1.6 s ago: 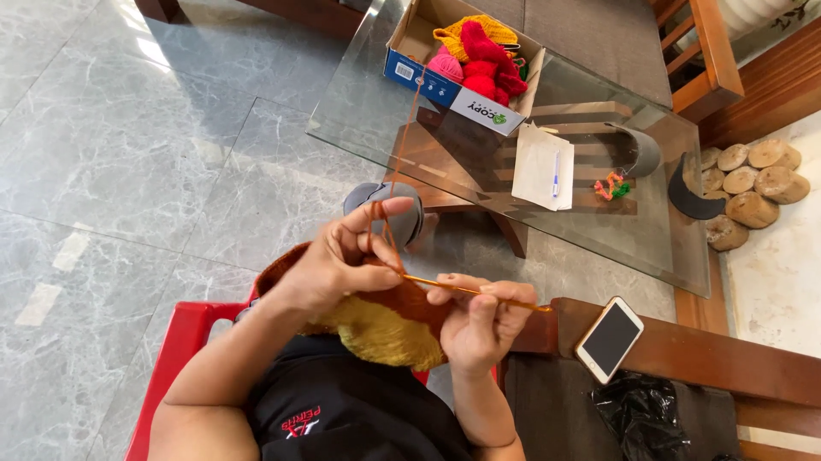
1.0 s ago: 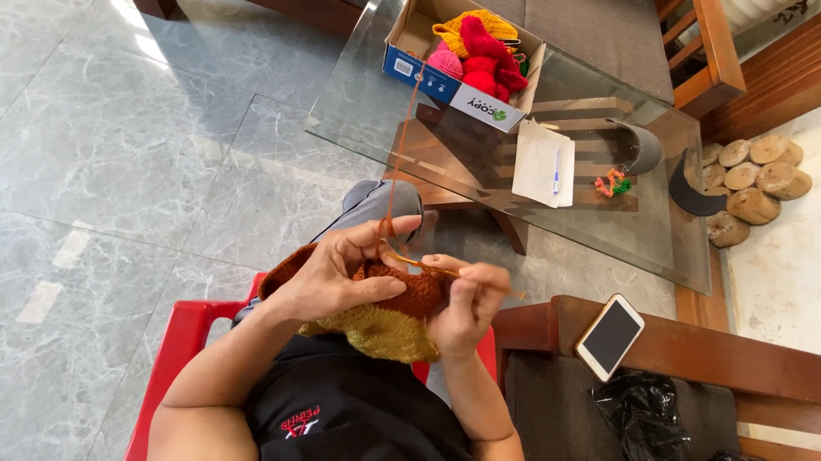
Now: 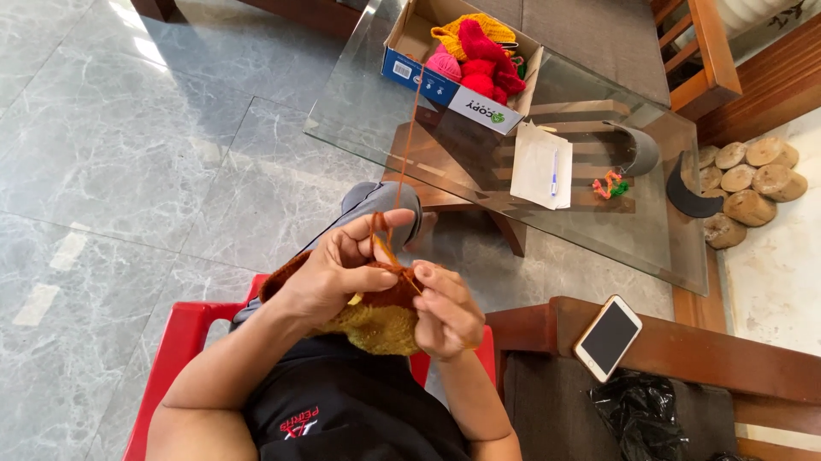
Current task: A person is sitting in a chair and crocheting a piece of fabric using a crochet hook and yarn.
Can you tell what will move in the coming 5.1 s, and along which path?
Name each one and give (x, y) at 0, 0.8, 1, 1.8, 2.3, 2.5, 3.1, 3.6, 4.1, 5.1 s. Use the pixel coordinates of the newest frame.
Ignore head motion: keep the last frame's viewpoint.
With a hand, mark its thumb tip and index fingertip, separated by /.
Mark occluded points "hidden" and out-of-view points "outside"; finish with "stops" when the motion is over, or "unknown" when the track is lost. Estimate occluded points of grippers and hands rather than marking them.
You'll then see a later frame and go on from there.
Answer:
orange crochet hook: (410, 282) (456, 268) (461, 273) (423, 268) (476, 291) (469, 279) (461, 276) (447, 276) (430, 279) (441, 275)
left hand: (395, 284)/(405, 217) (395, 288)/(406, 259) (384, 257)/(363, 270) (419, 280)/(407, 202) (395, 273)/(396, 224) (403, 276)/(401, 229) (380, 229)/(367, 238) (414, 276)/(379, 177) (406, 286)/(394, 193) (396, 279)/(392, 201)
right hand: (417, 301)/(417, 300) (471, 264)/(472, 263) (477, 265)/(478, 264) (419, 287)/(424, 292) (490, 294)/(487, 294) (482, 282)/(484, 282) (476, 269)/(474, 269) (459, 281)/(470, 282) (435, 291)/(431, 291) (449, 278)/(446, 295)

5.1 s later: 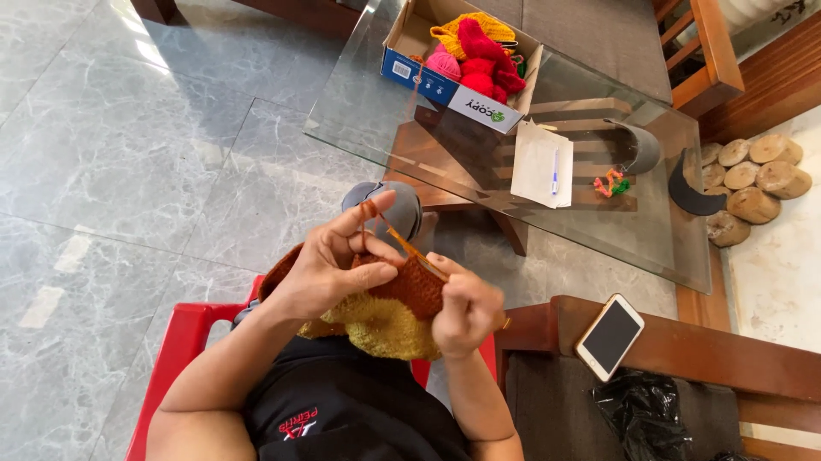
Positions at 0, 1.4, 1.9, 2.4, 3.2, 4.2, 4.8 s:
orange crochet hook: (440, 274) (466, 292) (423, 289) (440, 279) (444, 286) (472, 283) (429, 280)
left hand: (395, 279)/(391, 200) (391, 264)/(398, 206) (388, 269)/(393, 216) (402, 284)/(407, 244) (419, 287)/(402, 195) (395, 269)/(397, 211) (399, 278)/(406, 206)
right hand: (448, 277)/(445, 294) (477, 289)/(470, 293) (422, 308)/(423, 297) (453, 282)/(453, 281) (459, 287)/(457, 295) (489, 287)/(488, 284) (436, 291)/(443, 289)

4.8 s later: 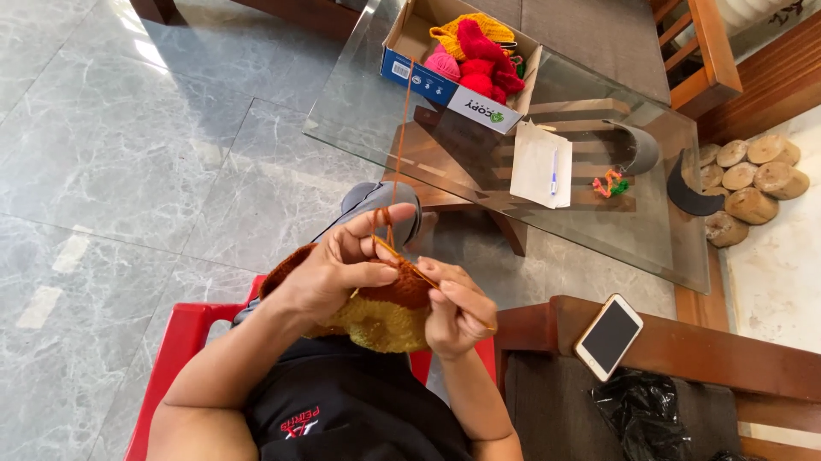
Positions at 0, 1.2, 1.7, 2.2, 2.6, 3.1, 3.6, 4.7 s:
orange crochet hook: (428, 280) (460, 262) (460, 268) (428, 267) (455, 263) (432, 307) (429, 296) (460, 303)
left hand: (399, 278)/(406, 207) (393, 258)/(398, 250) (405, 306)/(400, 184) (403, 283)/(384, 185) (396, 284)/(397, 202) (392, 254)/(380, 194) (392, 277)/(390, 204) (384, 273)/(388, 228)
right hand: (436, 291)/(442, 290) (482, 256)/(481, 256) (484, 263)/(484, 261) (422, 281)/(421, 284) (479, 261)/(468, 259) (419, 297)/(413, 305) (425, 304)/(429, 295) (462, 309)/(463, 305)

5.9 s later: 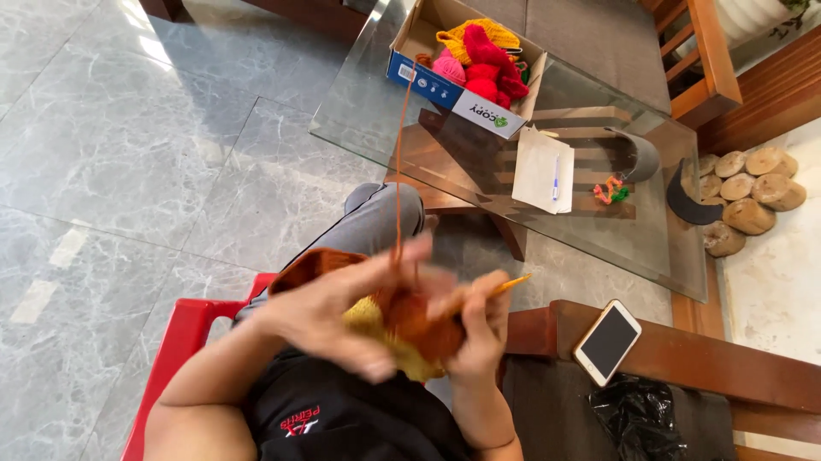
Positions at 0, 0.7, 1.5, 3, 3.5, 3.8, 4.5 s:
orange crochet hook: (475, 298) (433, 278) (448, 273) (424, 288) (452, 306) (469, 295) (457, 291)
left hand: (383, 376)/(426, 240) (419, 292)/(410, 196) (424, 287)/(416, 210) (405, 270)/(404, 217) (391, 269)/(397, 233) (394, 273)/(394, 252) (376, 262)/(367, 285)
right hand: (475, 300)/(476, 302) (433, 284)/(434, 286) (459, 278)/(463, 279) (415, 288)/(415, 290) (447, 310)/(449, 306) (479, 302)/(485, 302) (471, 282)/(471, 281)

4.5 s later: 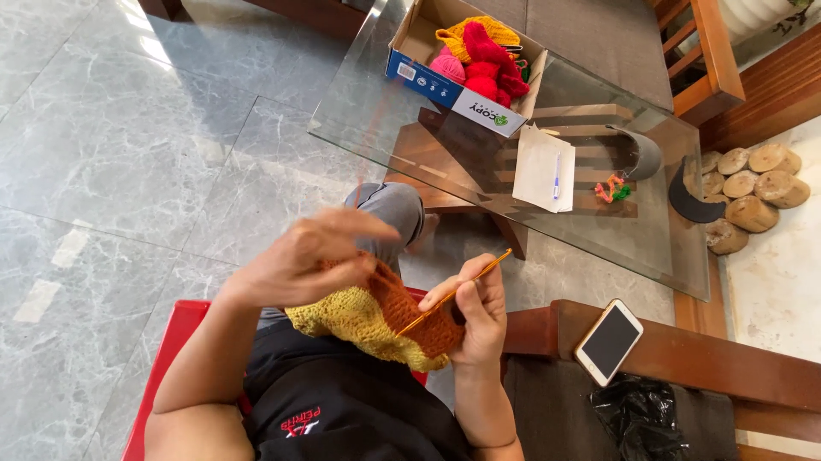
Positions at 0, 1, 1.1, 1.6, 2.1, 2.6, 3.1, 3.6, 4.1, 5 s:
orange crochet hook: (454, 292) (463, 300) (476, 302) (438, 286) (474, 306) (478, 294) (438, 281) (448, 272) (465, 281) (454, 316)
left hand: (371, 263)/(363, 287) (402, 289)/(407, 208) (399, 282)/(404, 211) (420, 279)/(393, 188) (396, 285)/(410, 212) (391, 292)/(412, 242) (419, 286)/(408, 212) (389, 281)/(405, 224) (388, 279)/(408, 233) (382, 266)/(385, 239)
right hand: (468, 283)/(469, 281) (466, 306)/(475, 305) (480, 308)/(486, 308) (431, 287)/(440, 290) (477, 315)/(479, 308) (496, 298)/(495, 293) (425, 280)/(443, 283) (463, 272)/(460, 272) (478, 280)/(476, 277) (450, 325)/(454, 316)

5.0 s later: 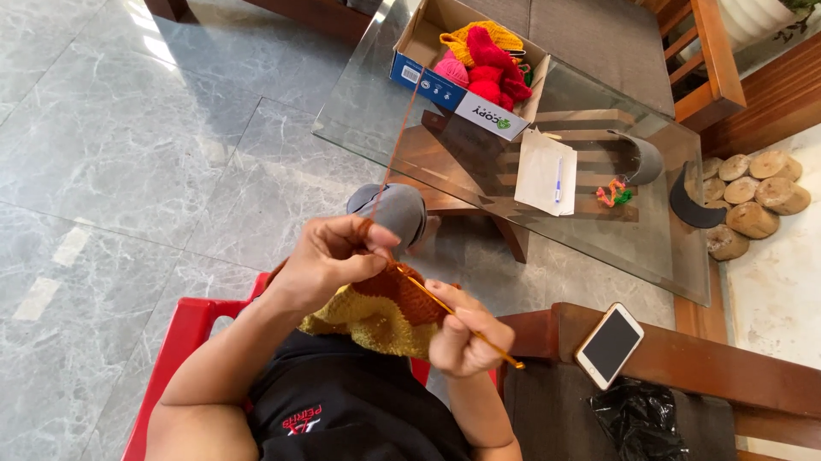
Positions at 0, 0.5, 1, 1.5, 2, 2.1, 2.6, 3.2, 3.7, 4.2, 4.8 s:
orange crochet hook: (457, 315) (455, 272) (455, 306) (446, 310) (483, 318) (487, 314) (438, 283) (476, 313) (447, 285) (445, 281) (466, 278)
left hand: (386, 265)/(390, 239) (409, 281)/(413, 257) (340, 288)/(366, 315) (430, 290)/(392, 194) (400, 283)/(415, 213) (397, 285)/(417, 226) (423, 283)/(401, 201) (391, 283)/(408, 229) (424, 286)/(413, 213) (409, 285)/(406, 203) (398, 280)/(416, 221)
right hand: (453, 324)/(457, 316) (463, 273)/(462, 273) (466, 302)/(463, 300) (442, 310)/(443, 312) (478, 324)/(490, 315) (490, 321)/(495, 312) (429, 287)/(438, 288) (482, 323)/(477, 317) (437, 283)/(444, 284) (449, 290)/(451, 291) (492, 276)/(485, 275)

